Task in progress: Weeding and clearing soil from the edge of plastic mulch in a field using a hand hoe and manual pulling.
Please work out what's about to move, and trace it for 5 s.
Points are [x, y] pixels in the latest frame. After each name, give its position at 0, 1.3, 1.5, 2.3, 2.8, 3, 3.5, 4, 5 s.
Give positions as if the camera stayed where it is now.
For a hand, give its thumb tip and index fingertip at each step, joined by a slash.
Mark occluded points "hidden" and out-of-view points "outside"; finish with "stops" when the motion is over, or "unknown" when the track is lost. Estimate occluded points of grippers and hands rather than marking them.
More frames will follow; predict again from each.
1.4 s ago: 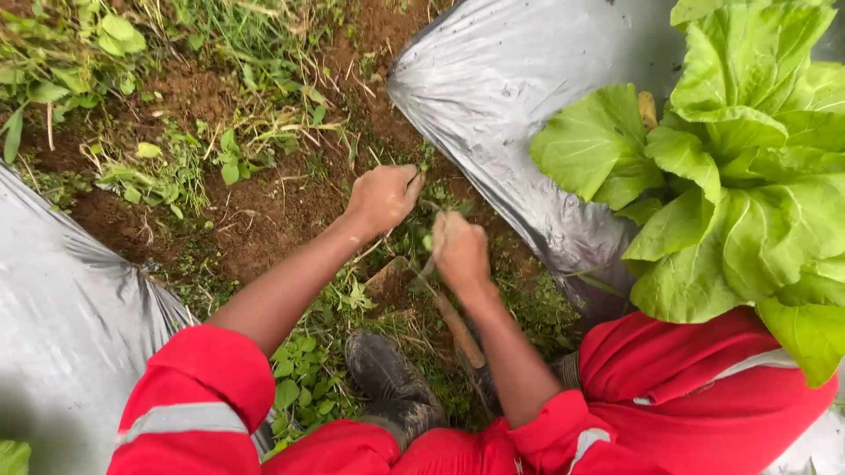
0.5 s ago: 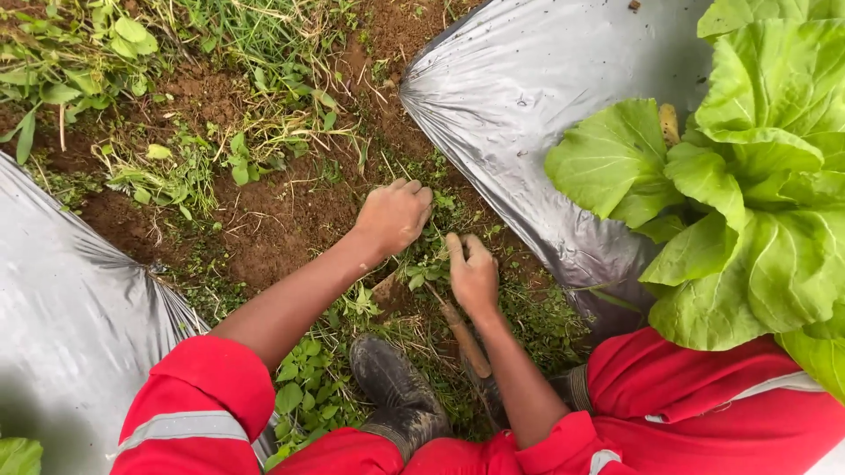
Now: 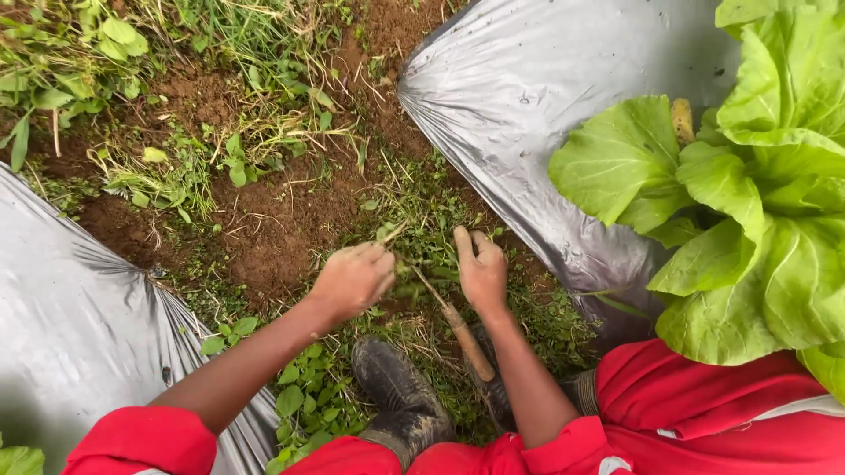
hand hoe with wooden handle: [436, 294] [436, 294] [436, 294] [436, 294] [462, 333] [503, 269] [458, 208] [444, 186] [450, 221]
left hand: [396, 273]/[387, 274] [435, 165]/[422, 161] [413, 188]/[401, 188] [421, 217]/[411, 223] [403, 199]/[398, 196] [397, 225]/[389, 232] [405, 278]/[378, 237] [392, 267]/[384, 244] [369, 266]/[385, 248]
right hand: [458, 230]/[450, 249] [405, 259]/[430, 252] [406, 257]/[431, 249] [413, 282]/[445, 264] [449, 371]/[458, 377] [463, 313]/[480, 334] [422, 241]/[420, 261] [411, 228]/[414, 248] [425, 260]/[431, 280]

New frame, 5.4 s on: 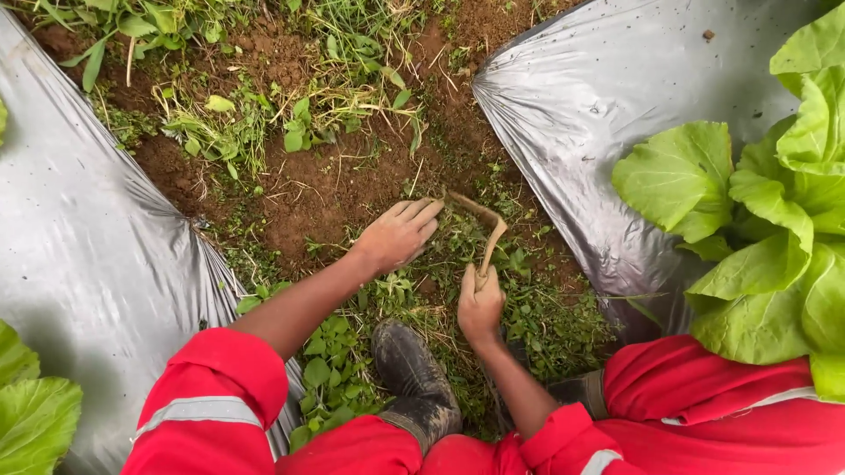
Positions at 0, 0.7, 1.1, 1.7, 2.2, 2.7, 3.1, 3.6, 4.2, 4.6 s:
hand hoe with wooden handle: [494, 240] [574, 253] [574, 255] [544, 245] [489, 227] [510, 273] [506, 232] [498, 237] [496, 249] [497, 184]
left hand: [421, 251]/[428, 223] [429, 250]/[451, 207] [429, 250]/[448, 212] [422, 252]/[447, 221] [420, 254]/[439, 227] [432, 255]/[441, 219] [425, 269]/[440, 231] [427, 277]/[436, 232] [436, 283]/[461, 244] [449, 301]/[455, 252]
right hand: [468, 270]/[468, 287] [526, 269]/[514, 276] [531, 273]/[517, 279] [510, 263]/[497, 271] [470, 257]/[467, 269] [476, 286]/[462, 308] [478, 261]/[468, 267] [486, 278]/[481, 295] [465, 280]/[465, 301] [476, 218]/[471, 230]

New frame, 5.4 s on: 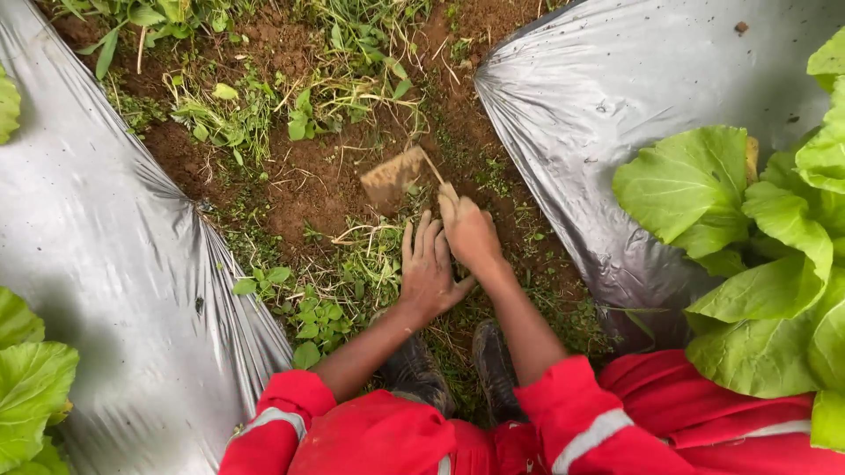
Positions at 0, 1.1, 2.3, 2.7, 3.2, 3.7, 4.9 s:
hand hoe with wooden handle: [433, 172] [450, 209] [470, 240] [494, 285] [487, 203] hidden [408, 173]
clump of uprooted weeds and soil: [385, 253] [392, 245] [406, 249] [422, 273] [359, 171] outside hidden
left hand: [479, 276]/[446, 233] [442, 274]/[449, 234] [461, 280]/[461, 229] [469, 301]/[484, 269] [436, 187]/[465, 162] [307, 5]/outside [398, 296]/[389, 268]
right hand: [431, 201]/[445, 219] [455, 253]/[463, 267] [464, 273]/[475, 287] [498, 314]/[497, 330] [472, 257]/[482, 294] outside [427, 186]/[459, 192]

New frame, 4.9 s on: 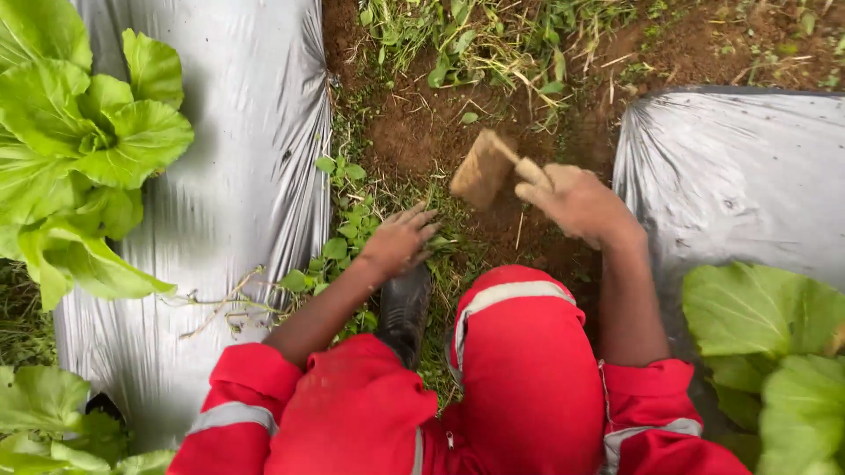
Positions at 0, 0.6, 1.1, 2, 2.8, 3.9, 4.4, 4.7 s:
hand hoe with wooden handle: [512, 158] [517, 221] [517, 221] [517, 221] [517, 221] [525, 217] [502, 159] [487, 171]
left hand: [434, 255]/[441, 227] [404, 228]/[402, 196] [346, 180]/[342, 150] [345, 163]/[347, 146] [358, 182]/[344, 173] [440, 242]/[438, 214] [453, 254]/[434, 220] [463, 264]/[435, 221]
right hand: [522, 180]/[544, 202] [470, 163]/[455, 159] [481, 172]/[474, 164] [494, 144]/[510, 146] [497, 52]/[489, 65] [537, 242]/[564, 226] [488, 196]/[492, 197] [473, 209]/[472, 211]

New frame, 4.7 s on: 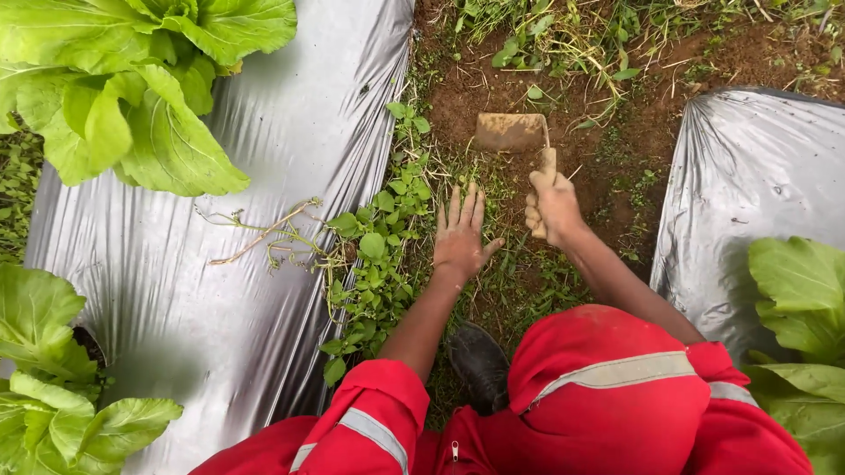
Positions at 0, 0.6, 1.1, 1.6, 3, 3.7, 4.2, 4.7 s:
hand hoe with wooden handle: [547, 145] [526, 130] [548, 120] [532, 147] [532, 206] [532, 181] [574, 174] [555, 190]
left hand: [505, 237]/[480, 193] [506, 235]/[480, 192] [506, 233]/[481, 192] [507, 233]/[484, 189] [510, 238]/[493, 183] [505, 244]/[501, 218] stops
right hand: [533, 176]/[531, 179] [521, 160]/[520, 163] [533, 151]/[534, 153] [527, 178]/[525, 183] [520, 239]/[522, 244] [524, 211]/[521, 219] [552, 205]/[549, 208] [542, 222]/[541, 233]

